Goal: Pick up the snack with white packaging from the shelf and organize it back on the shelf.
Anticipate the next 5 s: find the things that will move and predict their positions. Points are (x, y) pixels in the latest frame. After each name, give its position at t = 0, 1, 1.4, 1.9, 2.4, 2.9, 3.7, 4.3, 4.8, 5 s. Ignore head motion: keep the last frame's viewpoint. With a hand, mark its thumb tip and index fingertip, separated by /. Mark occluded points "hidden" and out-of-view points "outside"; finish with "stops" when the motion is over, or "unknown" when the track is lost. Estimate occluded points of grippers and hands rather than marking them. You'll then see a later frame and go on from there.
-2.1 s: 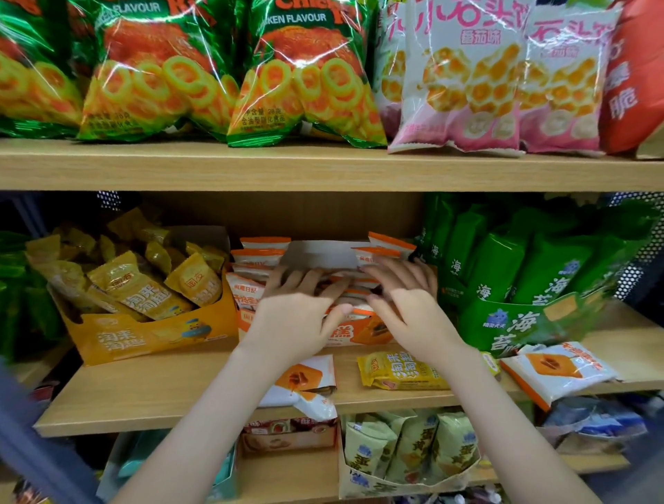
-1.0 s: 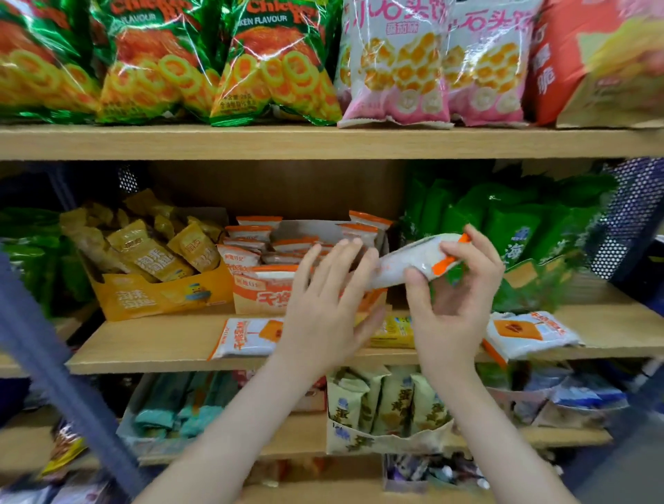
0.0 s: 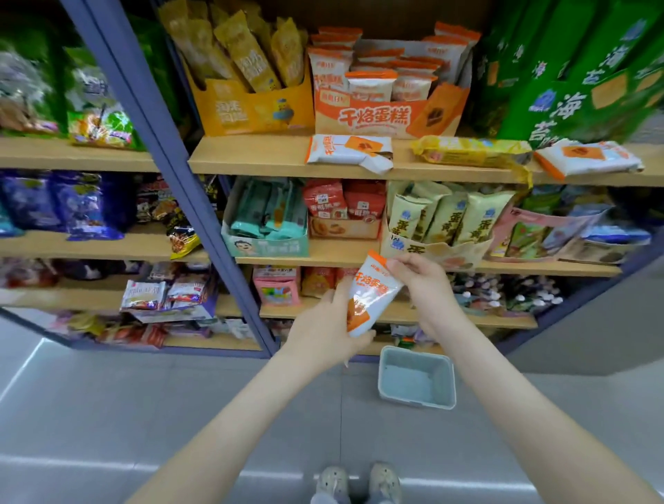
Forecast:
white and orange cake packet: (370, 294) (353, 250) (370, 284) (357, 260) (499, 75) (490, 49) (450, 72) hidden hidden hidden
white and orange cake packet: (443, 56) (443, 56) (443, 56) (443, 56) (443, 56) (443, 56) (443, 56) (443, 56) (439, 85) (445, 84)
left hand: (374, 328)/(351, 272) (355, 250)/(356, 234) (388, 284)/(378, 255) (365, 266)/(355, 224) (415, 134)/(416, 97) (429, 84)/(403, 83) (430, 80)/(428, 63) (429, 110)/(428, 84) (423, 122)/(427, 99) (424, 126)/(427, 104)
right hand: (389, 261)/(383, 262) (382, 291)/(374, 250) (376, 267)/(369, 242) (367, 236)/(351, 229) (488, 86)/(508, 53) (475, 62)/(489, 33) (449, 74)/(434, 64) (446, 82)/(428, 61) (441, 93)/(447, 67) (458, 88)/(456, 63)

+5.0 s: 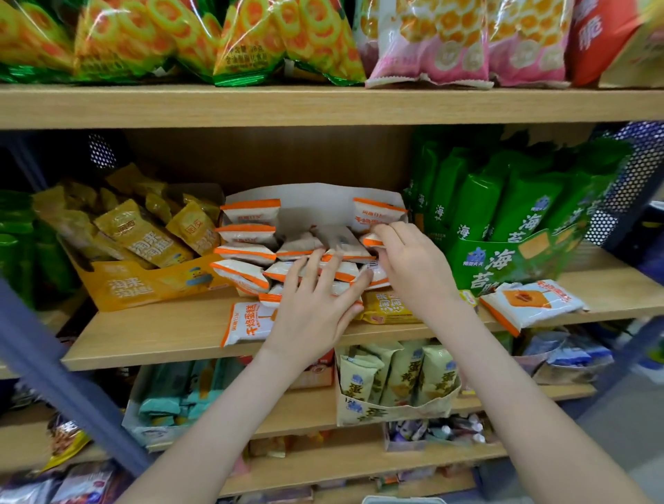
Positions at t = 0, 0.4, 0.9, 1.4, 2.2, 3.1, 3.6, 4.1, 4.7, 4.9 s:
white and orange cake packet: (373, 240) (385, 227) (409, 289) (391, 480) outside outside (354, 491) (467, 230) (398, 209) (381, 225)
left hand: (357, 296)/(358, 267) (353, 270)/(350, 253) (389, 320)/(342, 267) outside/(360, 446) outside/(298, 483) outside/(334, 496) (369, 497)/(344, 429) (376, 265)/(361, 223) (350, 247)/(327, 237) (352, 249)/(327, 240)
right hand: (387, 250)/(379, 229) (414, 226)/(411, 209) (456, 288)/(460, 263) (406, 453)/(414, 473) outside/(330, 485) outside/(333, 480) (363, 475)/(342, 446) (483, 249)/(497, 219) (410, 211)/(400, 182) (381, 229)/(368, 211)

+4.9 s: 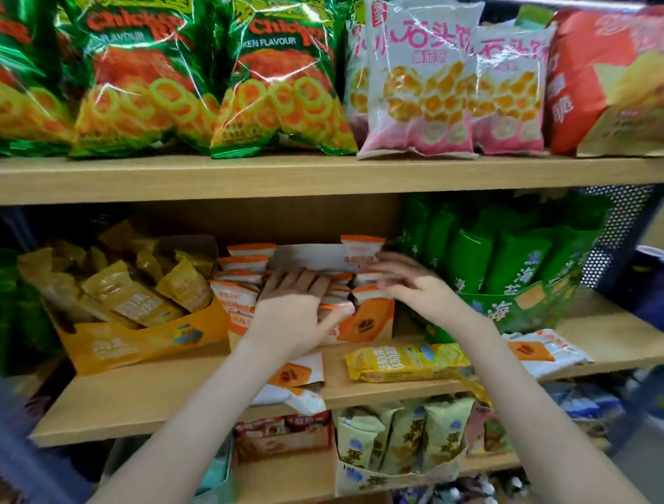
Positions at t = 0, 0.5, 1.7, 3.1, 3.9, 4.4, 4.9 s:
white and orange cake packet: (361, 250) (361, 250) (335, 231) outside outside outside outside
left hand: (348, 305)/(322, 292) (346, 243)/(352, 212) (293, 218)/(293, 217) outside outside outside outside
right hand: (376, 283)/(362, 265) (365, 303)/(361, 267) (366, 318)/(363, 276) outside outside outside outside

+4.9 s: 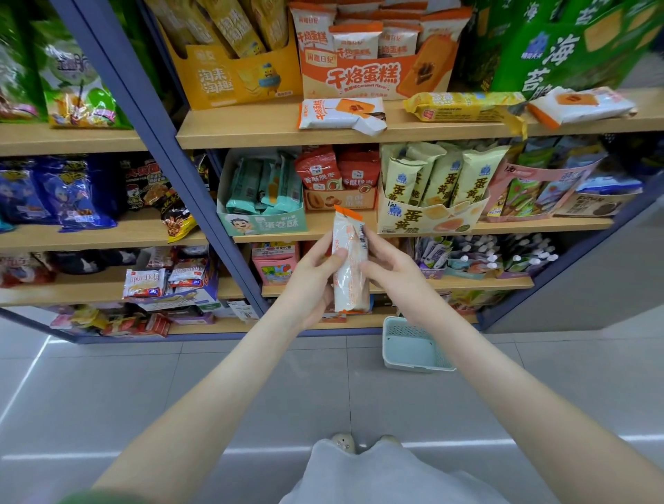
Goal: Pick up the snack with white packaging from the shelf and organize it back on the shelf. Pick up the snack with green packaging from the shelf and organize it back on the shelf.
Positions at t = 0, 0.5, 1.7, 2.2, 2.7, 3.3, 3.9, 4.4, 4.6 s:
white and orange cake packet: (350, 261) (352, 236) outside outside hidden hidden outside stops
left hand: (346, 251)/(347, 228) (364, 234)/(363, 184) (420, 36)/outside (419, 45)/(391, 30) (390, 68)/(382, 17) (409, 38)/outside outside outside outside
right hand: (357, 263)/(359, 225) (363, 214)/(350, 203) outside outside (422, 69)/outside (441, 50)/outside outside outside outside

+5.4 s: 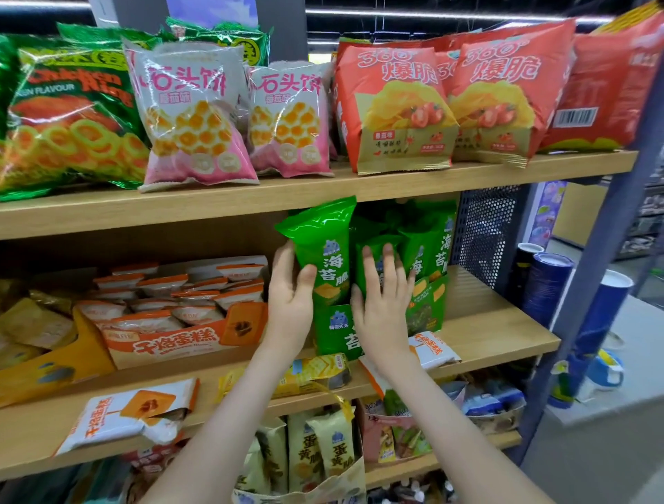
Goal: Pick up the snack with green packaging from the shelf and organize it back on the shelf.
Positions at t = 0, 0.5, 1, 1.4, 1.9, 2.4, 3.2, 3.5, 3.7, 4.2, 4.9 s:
green seaweed cracker packet: (324, 255) (233, 285) outside outside outside outside outside outside outside outside outside
left hand: (312, 257)/(309, 235) (217, 293)/(211, 266) outside/(176, 503) outside outside outside outside outside outside outside outside
right hand: (357, 282)/(370, 245) (350, 286)/(365, 249) (213, 463)/(203, 476) outside outside outside outside outside outside outside outside/(209, 483)

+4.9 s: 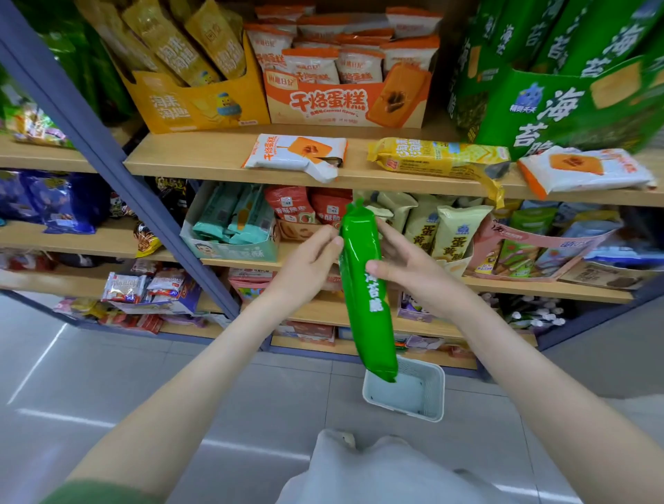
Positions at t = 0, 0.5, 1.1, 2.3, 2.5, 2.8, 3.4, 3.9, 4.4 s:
green seaweed cracker packet: (367, 291) (296, 244) (355, 130) outside outside outside outside outside (578, 8)
left hand: (338, 235)/(341, 254) (244, 212)/(258, 225) (334, 180)/(340, 133) (526, 67)/outside (539, 44)/outside (549, 41)/outside (528, 62)/(527, 19) (539, 49)/outside (469, 61)/(540, 2)
right hand: (360, 272)/(362, 218) (329, 314)/(323, 248) (336, 200)/(368, 121) (550, 18)/outside (550, 21)/outside (564, 16)/outside (557, 11)/outside (556, 13)/outside (506, 51)/outside

